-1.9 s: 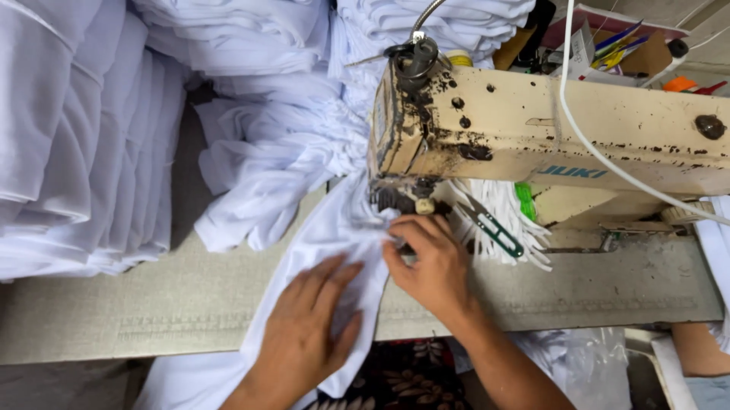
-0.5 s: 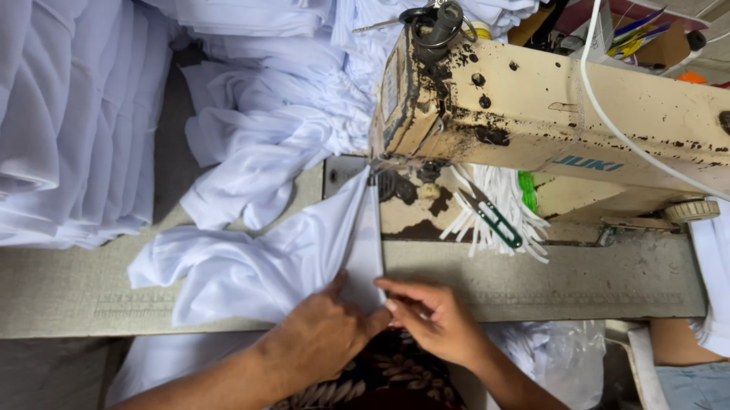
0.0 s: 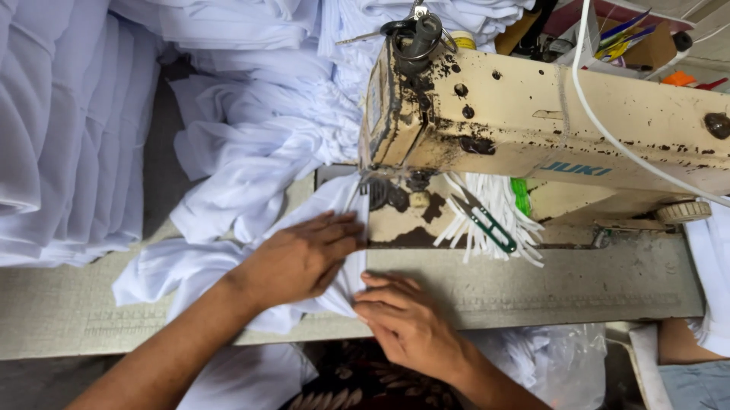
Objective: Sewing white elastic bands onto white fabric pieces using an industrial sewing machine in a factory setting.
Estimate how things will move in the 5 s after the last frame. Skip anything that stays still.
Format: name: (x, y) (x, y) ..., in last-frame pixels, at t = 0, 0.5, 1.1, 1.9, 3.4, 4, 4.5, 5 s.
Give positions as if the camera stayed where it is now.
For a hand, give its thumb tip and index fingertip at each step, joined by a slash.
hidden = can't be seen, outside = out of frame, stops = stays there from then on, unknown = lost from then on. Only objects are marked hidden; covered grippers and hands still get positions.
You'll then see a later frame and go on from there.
white fabric piece: (228, 268) (240, 247) (233, 264) (260, 257) (256, 217) (285, 210) (296, 221) (301, 245)
left hand: (347, 258)/(368, 239) (338, 204)/(349, 197) (361, 229)/(359, 214) (377, 302)/(336, 312) (321, 237)/(316, 226) (302, 221)/(304, 209) (301, 217)/(304, 203) (311, 237)/(313, 219)
right hand: (363, 313)/(353, 309) (371, 225)/(360, 223) (340, 326)/(349, 321) (371, 317)/(365, 312) (363, 262)/(356, 231) (367, 256)/(371, 247) (355, 273)/(363, 254) (350, 322)/(361, 299)

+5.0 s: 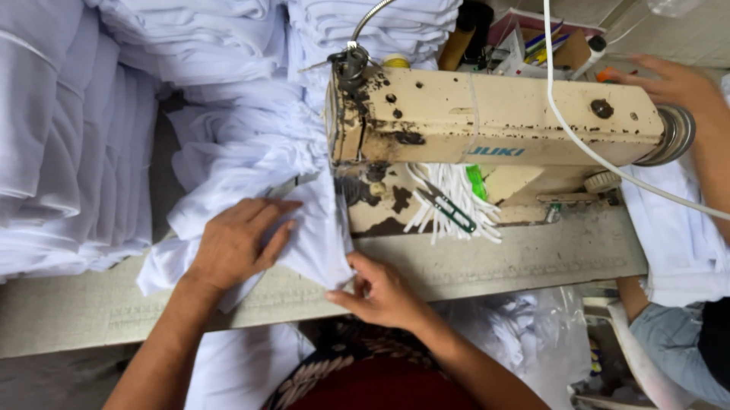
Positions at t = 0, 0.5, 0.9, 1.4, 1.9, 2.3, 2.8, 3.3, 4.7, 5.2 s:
white fabric piece: (285, 233) (262, 249) (261, 257) (245, 245) (241, 224) (244, 247) (247, 245) (237, 244) (242, 234) (225, 216)
left hand: (291, 225)/(293, 211) (351, 304)/(351, 304) (350, 325)/(354, 304) (330, 245)/(343, 229) (308, 229)/(301, 226) (339, 244)/(330, 243) (345, 205)/(344, 197) (328, 232)/(352, 208) (333, 229)/(337, 222) (302, 195)/(310, 182)
right hand: (331, 295)/(340, 277) (368, 275)/(365, 293) (359, 296)/(345, 283) (344, 280)/(338, 277) (348, 222)/(335, 210) (341, 296)/(336, 290) (344, 297)/(338, 294) (341, 293)/(336, 291) (345, 263)/(335, 261) (314, 259)/(300, 224)

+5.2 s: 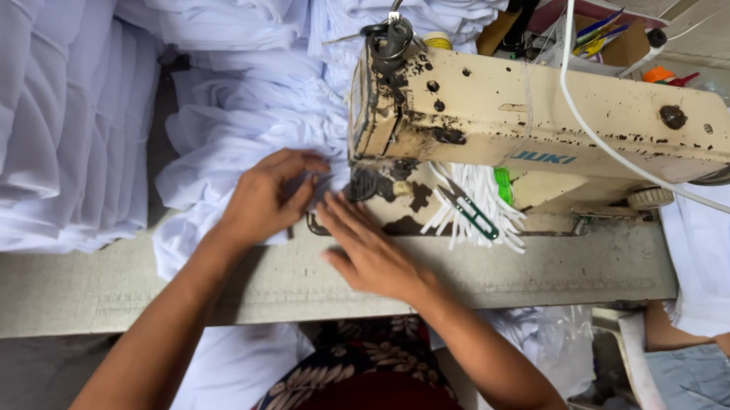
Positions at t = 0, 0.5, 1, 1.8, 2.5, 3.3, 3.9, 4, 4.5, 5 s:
white fabric piece: (228, 205) (240, 224) stops
white fabric piece: (240, 364) (240, 364) outside outside outside (318, 365) (373, 282) (366, 274) (364, 271) (367, 283)
left hand: (316, 187)/(325, 172) (255, 353)/(253, 340) (267, 347)/(259, 349) outside outside/(367, 371) (308, 376)/(307, 302) (348, 219)/(349, 217) (339, 202)/(343, 197) (323, 173)/(323, 160) (373, 288)/(390, 241)
right hand: (323, 257)/(311, 218) (292, 341)/(289, 314) (260, 364)/(275, 345) unknown

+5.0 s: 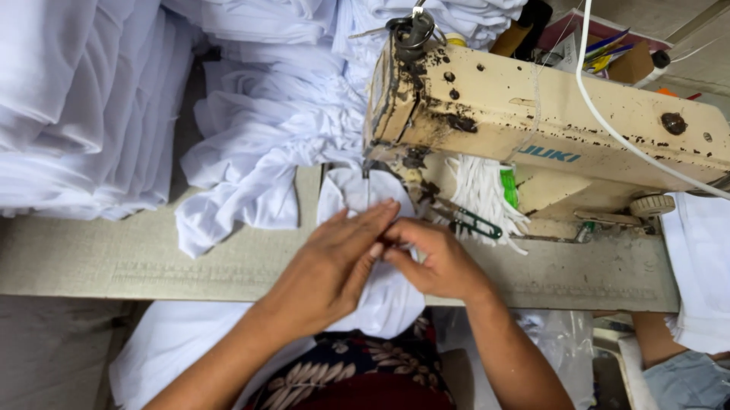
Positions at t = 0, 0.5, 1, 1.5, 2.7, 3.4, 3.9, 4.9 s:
white fabric piece: (371, 262) (366, 253) (366, 253) (366, 253) (366, 267) (362, 264) (361, 258) (341, 262)
white elastic band: (413, 245) (345, 254) (337, 229) (347, 290) (369, 188) (364, 201) (372, 201) hidden
green thread snips: (470, 222) (470, 222) (470, 222) (470, 222) (470, 222) (470, 222) (470, 222) (459, 211)
left hand: (378, 249)/(397, 206) (238, 268)/(246, 261) (218, 221)/(226, 218) (355, 257)/(364, 234) (360, 194)/(356, 182) (346, 185)/(358, 180) (357, 185)/(363, 182) (379, 202)/(380, 176)
right hand: (383, 246)/(379, 242) (442, 258)/(438, 250) (462, 233)/(453, 224) (357, 267)/(360, 252) (374, 196)/(379, 183) (388, 184)/(366, 179) (406, 189)/(397, 173) (456, 218)/(454, 205)

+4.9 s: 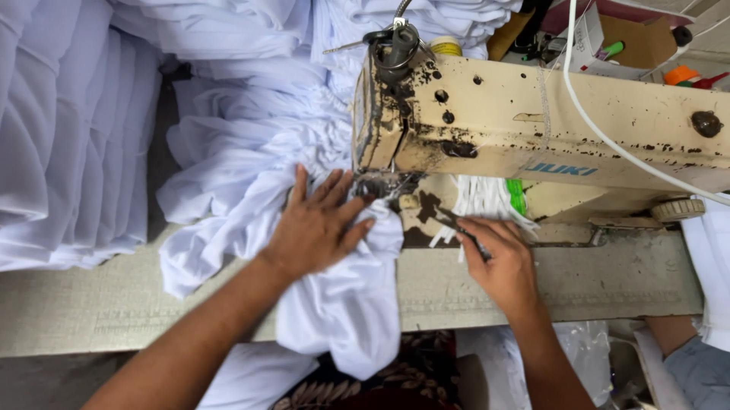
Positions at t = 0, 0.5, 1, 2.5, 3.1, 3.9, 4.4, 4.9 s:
white fabric piece: (340, 285) (316, 286) (312, 283) (314, 294) (330, 292) (333, 291) (321, 260) (305, 258)
green thread snips: (462, 231) (396, 197) (383, 192) (339, 217) (454, 223) (368, 240) (460, 208) (497, 221)
left hand: (374, 225)/(373, 194) (352, 222)/(360, 212) (351, 225)/(361, 213) (311, 207)/(311, 205) (379, 241)/(377, 223) (337, 244)/(336, 242) (377, 365)/(373, 361) (246, 298)/(253, 289)
right hand: (460, 234)/(457, 221) (406, 212)/(416, 199) (387, 202)/(395, 198) (336, 230)/(339, 213) (449, 229)/(443, 222) (371, 258)/(376, 237) (442, 223)/(462, 194) (361, 274)/(359, 267)

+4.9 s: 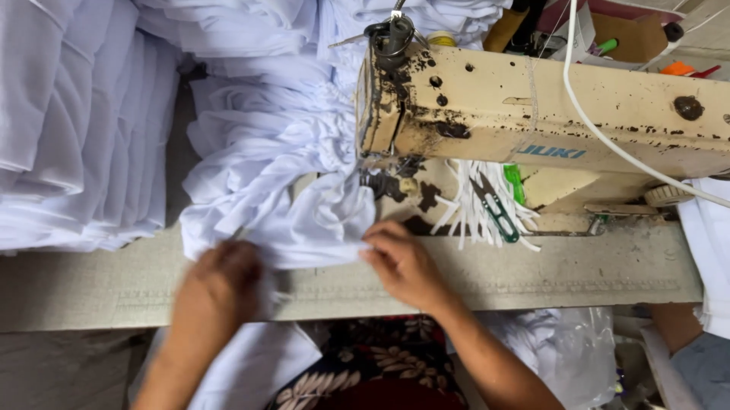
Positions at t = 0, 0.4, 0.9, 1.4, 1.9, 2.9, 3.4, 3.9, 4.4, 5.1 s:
white fabric piece: (308, 233) (245, 254) (268, 258) (246, 250) (241, 235) (252, 240) (268, 246) (248, 240) (252, 234) (256, 233)
left hand: (254, 278)/(260, 269) (367, 221)/(348, 208) (350, 326)/(375, 297) (344, 242)/(352, 223) (344, 214)/(347, 205) (360, 224)/(351, 221) (360, 338)/(377, 303) (343, 250)/(367, 232) (324, 196)/(338, 192) (368, 217)/(366, 206)
right hand: (361, 255)/(360, 250) (347, 292)/(351, 287) (376, 285)/(383, 236) (357, 292)/(350, 287) (362, 248)/(352, 249) (357, 290)/(355, 281) (377, 293)/(368, 267) (361, 282)/(355, 280) (361, 212)/(348, 204) (325, 311)/(346, 306)

